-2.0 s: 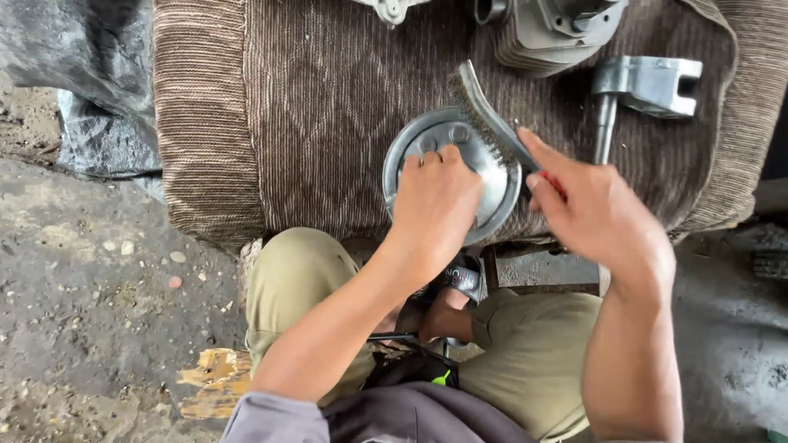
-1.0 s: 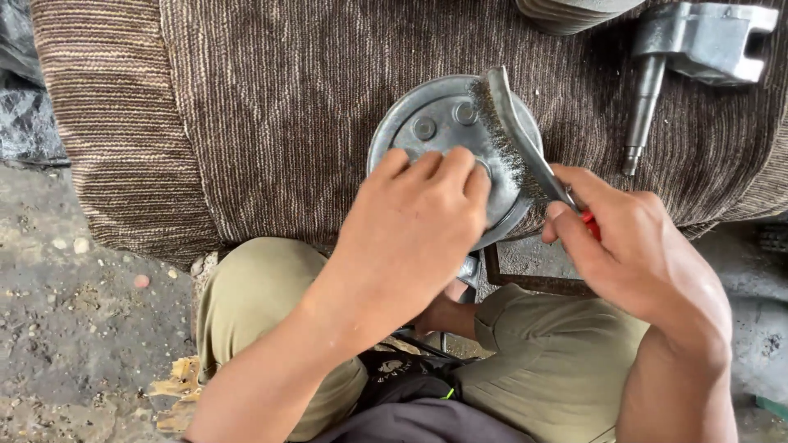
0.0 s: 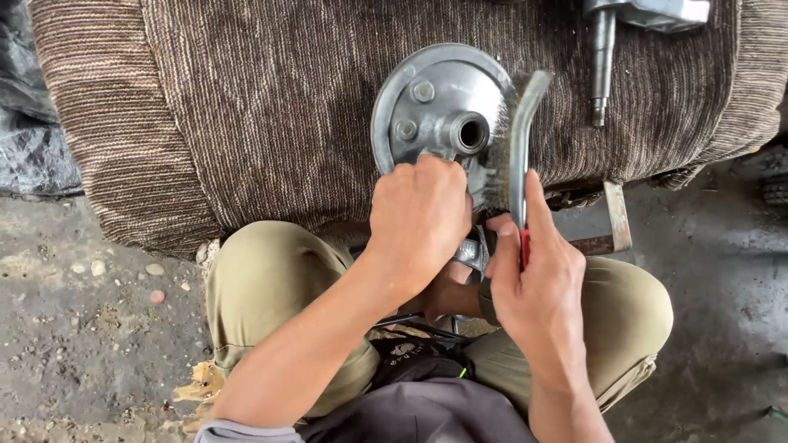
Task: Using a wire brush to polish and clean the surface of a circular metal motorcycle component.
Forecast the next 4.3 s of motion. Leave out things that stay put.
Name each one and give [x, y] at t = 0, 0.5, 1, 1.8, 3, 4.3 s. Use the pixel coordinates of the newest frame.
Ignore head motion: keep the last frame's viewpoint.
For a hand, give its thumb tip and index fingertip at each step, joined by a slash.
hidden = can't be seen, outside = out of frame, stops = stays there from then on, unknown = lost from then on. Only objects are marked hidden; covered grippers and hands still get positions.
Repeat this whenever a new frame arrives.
wire brush with red handle: [518, 185] [495, 180] [488, 211] [491, 211] [504, 156] [494, 199]
left hand: [449, 188]/[443, 195] [442, 234]/[437, 213] [469, 223]/[443, 208] [466, 224]/[440, 208] [477, 211]/[435, 203] [478, 204]/[447, 213]
right hand: [510, 231]/[532, 174] [482, 234]/[507, 171] [479, 257]/[507, 195] [481, 254]/[509, 193] [500, 203]/[519, 140] [495, 240]/[513, 179]

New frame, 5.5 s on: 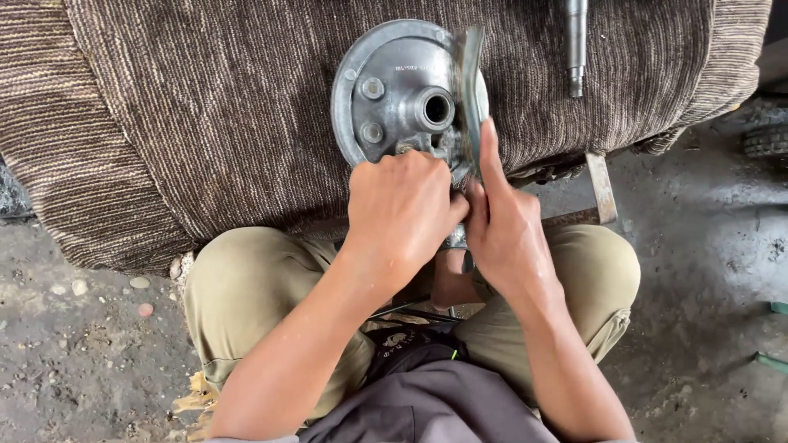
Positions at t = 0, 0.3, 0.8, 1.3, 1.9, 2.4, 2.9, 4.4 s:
wire brush with red handle: [474, 138] [473, 214] [473, 143] [475, 137] [473, 200] [470, 219] [475, 135] [472, 205]
left hand: [448, 193]/[420, 202] [447, 187]/[427, 209] [449, 195]/[421, 205] [433, 199]/[422, 202] [442, 205]/[421, 208] [440, 200]/[417, 211] [444, 201]/[415, 207] [453, 201]/[424, 207]
right hand: [481, 192]/[487, 125] [476, 257]/[490, 198] [479, 200]/[482, 133] [477, 189]/[486, 125] [477, 235]/[487, 179] [475, 258]/[484, 206] [474, 187]/[488, 122] [469, 254]/[491, 193]

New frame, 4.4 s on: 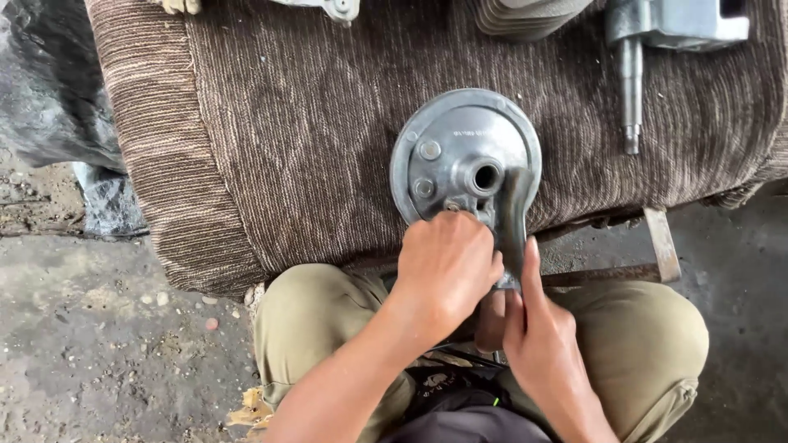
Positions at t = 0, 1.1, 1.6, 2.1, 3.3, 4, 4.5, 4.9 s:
wire brush with red handle: [516, 256] [525, 191] [515, 234] [509, 271] [513, 263] [518, 289] [529, 269] [515, 282]
right hand: [511, 304]/[535, 246] [520, 238]/[541, 181] [514, 275]/[531, 220] [505, 321]/[526, 264] [514, 298]/[528, 247] [519, 328]/[537, 273] [528, 289]/[541, 247] [507, 305]/[524, 259]

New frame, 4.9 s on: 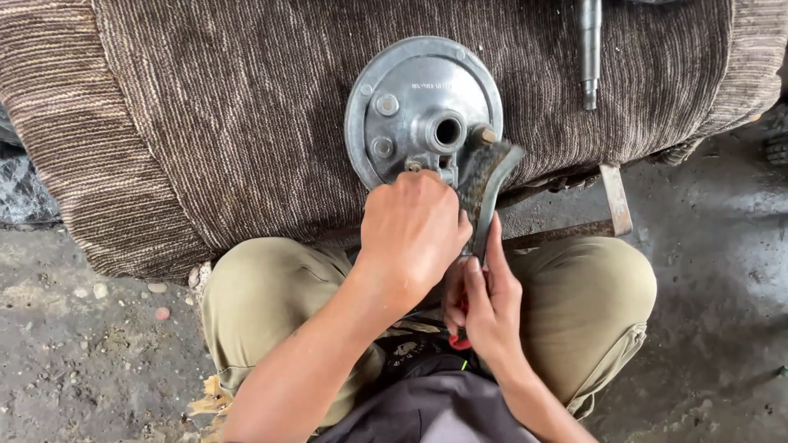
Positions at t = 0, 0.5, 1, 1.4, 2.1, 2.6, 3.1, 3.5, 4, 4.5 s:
wire brush with red handle: [480, 240] [507, 195] [497, 197] [510, 181] [511, 183] [496, 181] [498, 105] [524, 145] [523, 163] [528, 207]
left hand: [456, 214]/[424, 210] [461, 212]/[425, 209] [457, 212]/[426, 211] [457, 211]/[427, 212] [456, 204]/[437, 217] [452, 205]/[439, 225] [428, 205]/[439, 219] [433, 213]/[427, 219] [448, 212]/[429, 221] [456, 203]/[429, 217]
right hand: [473, 264]/[489, 216] [502, 212]/[520, 167] [496, 217]/[522, 173] [508, 199]/[534, 154] [515, 228]/[528, 159] [497, 229]/[512, 164] [498, 156]/[520, 92] [520, 194]/[536, 135] [519, 208]/[534, 151] [531, 246]/[542, 195]

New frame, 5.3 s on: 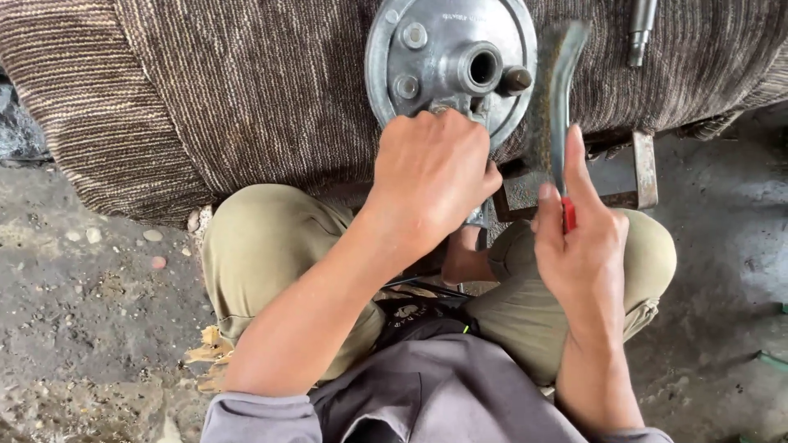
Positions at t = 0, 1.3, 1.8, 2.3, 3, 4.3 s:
wire brush with red handle: [558, 145] [555, 154] [550, 114] [536, 176] [529, 113] [519, 180]
left hand: [485, 160]/[452, 174] [478, 167]/[450, 179] [466, 169]/[454, 183] [466, 175]/[452, 186] [479, 170]/[454, 175] [487, 161]/[457, 167]
right hand: [550, 190]/[576, 132] [554, 203]/[573, 133] [535, 165]/[573, 101] [526, 218]/[549, 164] [526, 162]/[546, 96] [518, 216]/[533, 160]

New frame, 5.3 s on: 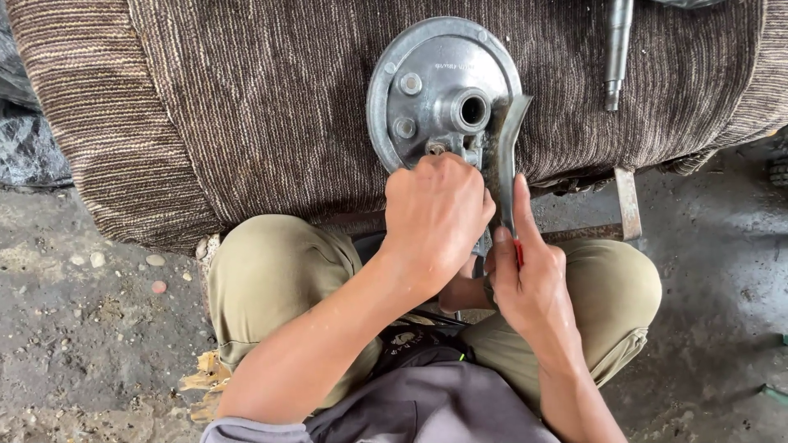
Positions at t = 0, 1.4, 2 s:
wire brush with red handle: [506, 199] [497, 213] [500, 184]
right hand: [507, 236]/[519, 183] [499, 254]/[515, 201] [497, 224]/[521, 165]

